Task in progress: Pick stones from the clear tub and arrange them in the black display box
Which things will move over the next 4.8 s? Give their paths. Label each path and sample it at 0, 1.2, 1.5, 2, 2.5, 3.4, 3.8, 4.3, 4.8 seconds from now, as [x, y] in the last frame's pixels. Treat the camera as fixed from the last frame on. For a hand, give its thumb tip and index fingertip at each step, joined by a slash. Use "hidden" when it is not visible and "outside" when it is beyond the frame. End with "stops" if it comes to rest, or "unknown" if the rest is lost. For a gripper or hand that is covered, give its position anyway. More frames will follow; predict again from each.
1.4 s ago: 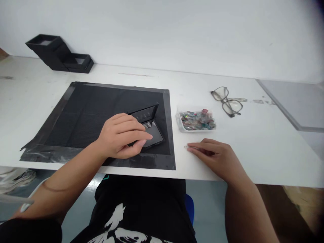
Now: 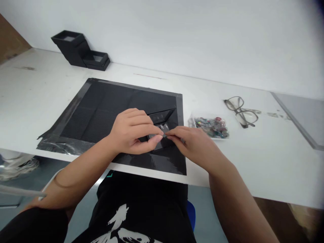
small dark greenish stone: hidden hidden hidden hidden hidden [222, 121] [229, 119] hidden hidden
left hand: [160, 135]/[160, 134] [149, 121]/[146, 130] [156, 129]/[150, 133] [158, 138]/[168, 141] [158, 136]/[170, 137] stops
right hand: [171, 136]/[166, 138] [167, 139]/[161, 140] [167, 135]/[160, 135] [217, 124]/[217, 122] [210, 130]/[209, 127] [222, 122]/[224, 122] [230, 120]/[224, 113] [224, 121]/[219, 120] [214, 133]/[211, 133]

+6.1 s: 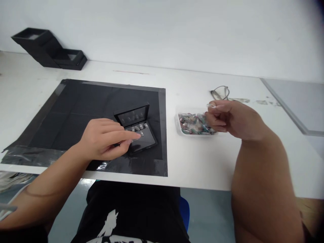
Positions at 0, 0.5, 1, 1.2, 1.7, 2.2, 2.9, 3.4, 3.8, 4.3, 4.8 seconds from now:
small pale translucent stone: [212, 106] [212, 111] [211, 154] [202, 157] [165, 171] [173, 162] [176, 160] [172, 159] hidden hidden hidden
left hand: [129, 138]/[140, 138] [129, 138]/[139, 138] [180, 156]/[187, 143] [188, 157]/[201, 160] [165, 157]/[170, 161] [167, 157]/[169, 163] [169, 154]/[173, 157] [168, 152]/[172, 154] stops
right hand: [209, 109]/[225, 115] [215, 109]/[229, 122] [210, 147]/[223, 169] [196, 158]/[208, 175] [219, 96]/[221, 108] [200, 127]/[196, 123] [197, 128]/[193, 126] [199, 128]/[199, 128] [205, 121]/[208, 122] [198, 129]/[197, 126] [197, 125]/[199, 123]

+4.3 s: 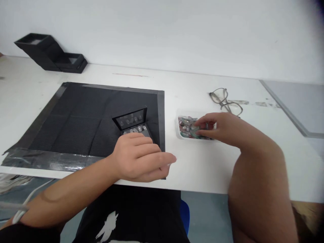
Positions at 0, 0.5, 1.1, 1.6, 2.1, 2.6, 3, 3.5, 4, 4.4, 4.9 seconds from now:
small stone with white crescent: hidden hidden [193, 123] [203, 115] [225, 114] [285, 147] hidden hidden [157, 197] [148, 182] [140, 167]
left hand: [164, 156]/[171, 158] [165, 156]/[171, 158] [163, 152]/[170, 154] [165, 153]/[169, 153] [166, 151]/[169, 152] [171, 151]/[171, 150] [192, 123]/[197, 126] [213, 147]/[226, 126] [156, 188]/[161, 183] [145, 175]/[146, 170] [139, 169]/[138, 166]
right hand: [197, 132]/[196, 128] [195, 127]/[198, 126] [194, 126]/[196, 126] [203, 117]/[207, 123] [220, 110]/[227, 122] [288, 150]/[271, 157] [303, 167]/[289, 174] [286, 153]/[274, 168] [160, 198]/[159, 206] [146, 176]/[139, 180] [141, 177]/[141, 167]

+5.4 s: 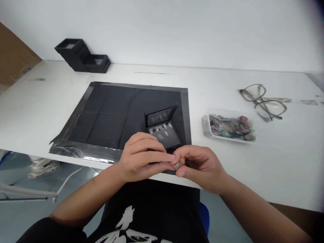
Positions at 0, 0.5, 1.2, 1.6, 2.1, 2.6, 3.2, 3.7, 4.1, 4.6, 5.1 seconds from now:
small stone with white crescent: [177, 165] hidden [175, 135] [176, 134] [172, 133] [166, 133] stops
small pale beige stone: hidden hidden hidden hidden hidden hidden hidden hidden hidden [222, 133] outside
left hand: [173, 165]/[172, 157] [175, 184]/[172, 171] [155, 149]/[155, 148] [161, 152]/[160, 150] [160, 153]/[158, 152] [160, 153]/[159, 151] [166, 160]/[174, 158] [227, 152]/[227, 133] [206, 144]/[219, 139] [220, 155]/[219, 144] [225, 157]/[220, 143]

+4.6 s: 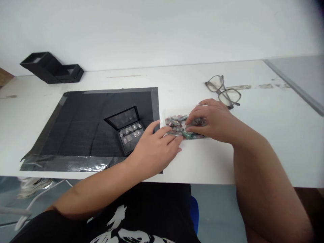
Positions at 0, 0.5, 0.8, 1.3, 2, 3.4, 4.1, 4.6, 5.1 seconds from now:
black hinged display box: [129, 130] [129, 130] [129, 130] [129, 130] [129, 130] [129, 130] [129, 132] [135, 136] [134, 137]
small pale beige stone: [186, 127] [250, 129] hidden [138, 192] [122, 185] [140, 134] [134, 135] hidden hidden
left hand: [180, 148]/[181, 138] [183, 150]/[181, 137] [192, 157]/[180, 138] [150, 183]/[155, 162] [121, 183]/[119, 182] [102, 136]/[103, 134] [114, 128]/[112, 116] [122, 147]/[135, 134] [138, 162]/[141, 139]
right hand: [187, 128]/[188, 127] [234, 133]/[248, 127] unknown

